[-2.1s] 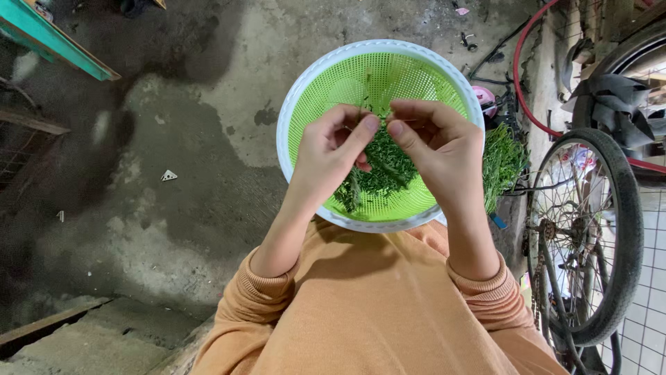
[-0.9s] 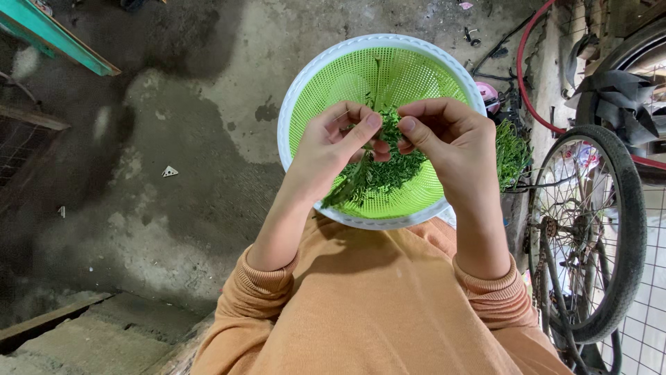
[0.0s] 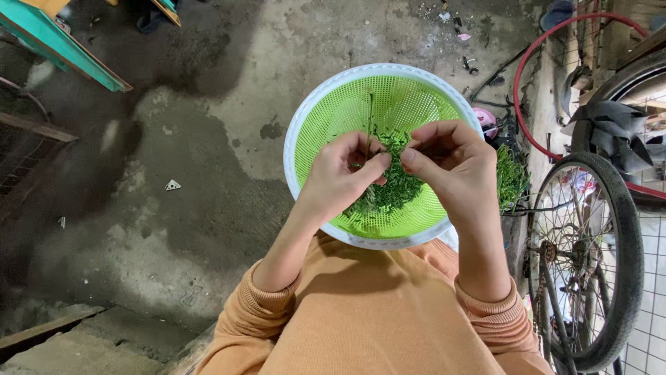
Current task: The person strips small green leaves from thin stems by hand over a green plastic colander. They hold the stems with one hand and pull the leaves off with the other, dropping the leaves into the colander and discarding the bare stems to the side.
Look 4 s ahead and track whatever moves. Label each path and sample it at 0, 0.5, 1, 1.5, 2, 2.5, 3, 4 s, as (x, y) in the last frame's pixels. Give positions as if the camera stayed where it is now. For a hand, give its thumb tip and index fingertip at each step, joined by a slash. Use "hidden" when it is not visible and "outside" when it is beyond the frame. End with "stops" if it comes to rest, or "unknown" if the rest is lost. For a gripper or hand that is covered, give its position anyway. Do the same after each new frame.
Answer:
left hand: (386, 161)/(381, 159) (391, 158)/(390, 154) (383, 164)/(384, 142) (374, 146)/(377, 143) (390, 156)/(387, 145) (393, 156)/(388, 152) (394, 158)/(389, 157) (402, 158)/(393, 143)
right hand: (408, 155)/(418, 136) (410, 152)/(420, 132) (419, 145)/(432, 129) (420, 145)/(427, 123) (401, 156)/(414, 127) (411, 148)/(425, 119) (409, 151)/(425, 124) (416, 144)/(432, 122)

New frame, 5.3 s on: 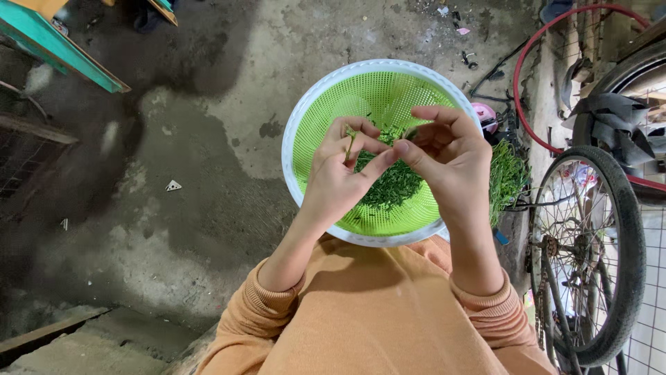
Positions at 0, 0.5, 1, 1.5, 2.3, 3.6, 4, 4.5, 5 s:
leafy green sprig: (356, 158) (356, 156) (355, 157) (345, 158) (395, 152) (365, 83) (365, 82) (362, 87) (338, 84)
left hand: (398, 155)/(385, 154) (390, 155)/(382, 153) (389, 156)/(383, 152) (314, 100)/(348, 90) (380, 153)/(374, 122) (376, 141)/(369, 131) (381, 145)/(373, 128) (379, 147)/(373, 135) (381, 142)/(357, 147)
right hand: (400, 146)/(416, 114) (396, 151)/(395, 135) (399, 153)/(397, 128) (531, 104)/(548, 85) (426, 151)/(411, 141) (408, 141)/(420, 127) (409, 144)/(424, 128) (412, 142)/(429, 125) (412, 144)/(424, 119)

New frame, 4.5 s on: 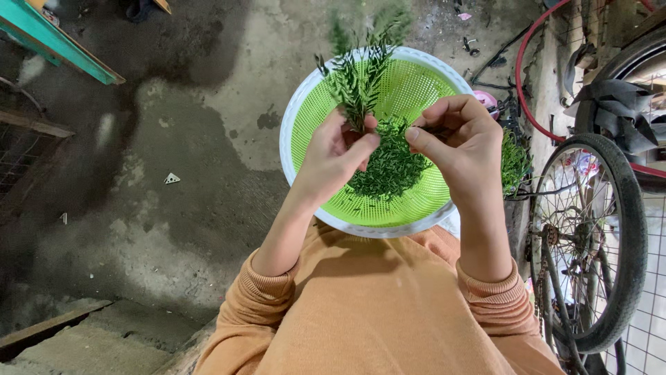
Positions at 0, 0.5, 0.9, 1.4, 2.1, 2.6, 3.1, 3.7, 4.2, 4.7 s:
leafy green sprig: (360, 75) (335, 72) (341, 68) (303, 91) (278, 95) (280, 90) (314, 89) (346, 87) (383, 69) (388, 77)
left hand: (378, 137)/(372, 124) (380, 132)/(355, 137) (380, 131)/(354, 131) (381, 131)/(370, 139) (367, 124)/(343, 138) (363, 122)/(333, 133) (391, 139)/(358, 140) (387, 124)/(400, 113) (377, 134)/(377, 120) (385, 137)/(374, 124)
right hand: (412, 132)/(429, 114) (412, 133)/(425, 107) (411, 130)/(431, 112) (417, 128)/(432, 103) (421, 134)/(427, 105) (434, 130)/(435, 108) (405, 134)/(404, 119) (378, 158)/(374, 150) (407, 130)/(407, 119) (411, 121)/(414, 124)

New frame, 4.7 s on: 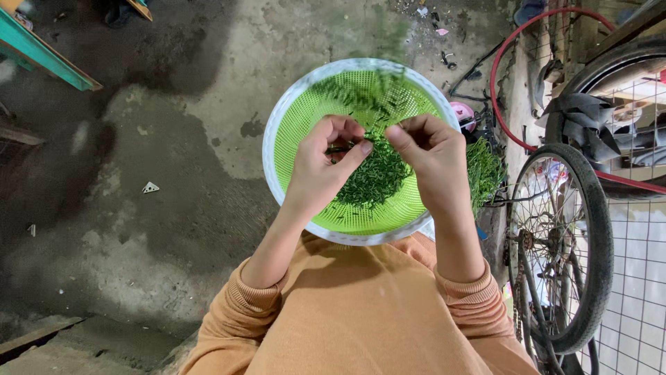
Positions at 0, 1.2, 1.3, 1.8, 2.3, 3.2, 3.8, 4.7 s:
leafy green sprig: (369, 89) (384, 66) (386, 55) (374, 76) (327, 101) (337, 107) (346, 89) (360, 85)
left hand: (368, 146)/(357, 133) (366, 152)/(357, 153) (358, 152)/(354, 154) (363, 149)/(359, 128) (362, 144)/(356, 143) (367, 145)/(363, 142) (345, 123)/(338, 114) (377, 145)/(371, 134)
right hand: (392, 130)/(396, 134) (404, 128)/(402, 128) (409, 125)/(407, 123) (392, 132)/(391, 122) (373, 143)/(372, 120) (388, 139)/(383, 124) (392, 133)/(388, 122) (386, 135)/(391, 134)

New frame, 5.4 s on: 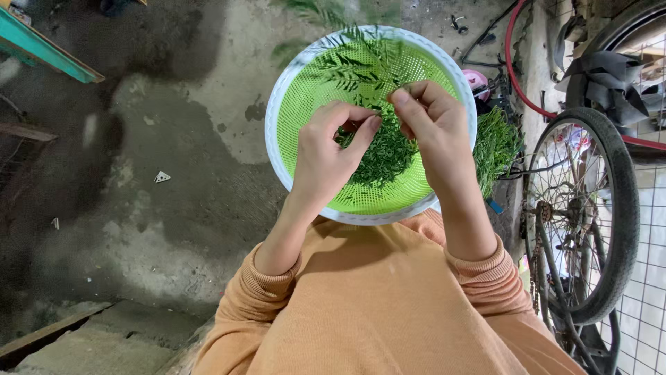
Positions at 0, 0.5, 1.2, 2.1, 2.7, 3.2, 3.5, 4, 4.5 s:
leafy green sprig: (356, 57) (387, 48) (362, 63) (347, 86) (339, 82) (367, 73) (394, 43) (347, 77) (355, 78)
left hand: (377, 124)/(370, 121) (356, 113)/(356, 105) (355, 118)/(355, 110) (372, 133)/(372, 132) (370, 131)/(371, 128) (361, 139)/(358, 145) (348, 147)/(346, 147) (377, 127)/(378, 123) (370, 129)/(366, 138)
right hand: (399, 95)/(392, 97) (399, 106)/(399, 108) (398, 114)/(397, 109) (390, 125)/(392, 120) (383, 124)/(382, 122) (403, 113)/(403, 110) (429, 94)/(426, 92) (392, 114)/(394, 111) (393, 117)/(395, 114)

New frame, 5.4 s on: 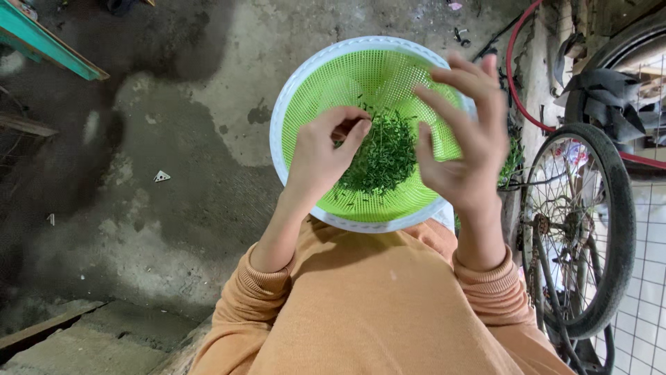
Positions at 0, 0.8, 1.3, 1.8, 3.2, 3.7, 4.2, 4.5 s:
leafy green sprig: (364, 146) (399, 125) (409, 122) (433, 118) (399, 127) (418, 134) (395, 137) (404, 143)
left hand: (367, 125)/(366, 119) (366, 123)/(368, 119) (374, 134)/(372, 128) (360, 135)/(355, 107) (380, 133)/(373, 125) (360, 138)/(354, 117) (375, 131)/(369, 133) (363, 127)/(360, 128)
right hand: (430, 121)/(423, 96) (405, 116)/(407, 101) (407, 121)/(412, 104) (436, 104)/(442, 87) (393, 122)/(393, 108) (423, 109)/(424, 96) (403, 114)/(397, 112) (415, 106)/(409, 103)

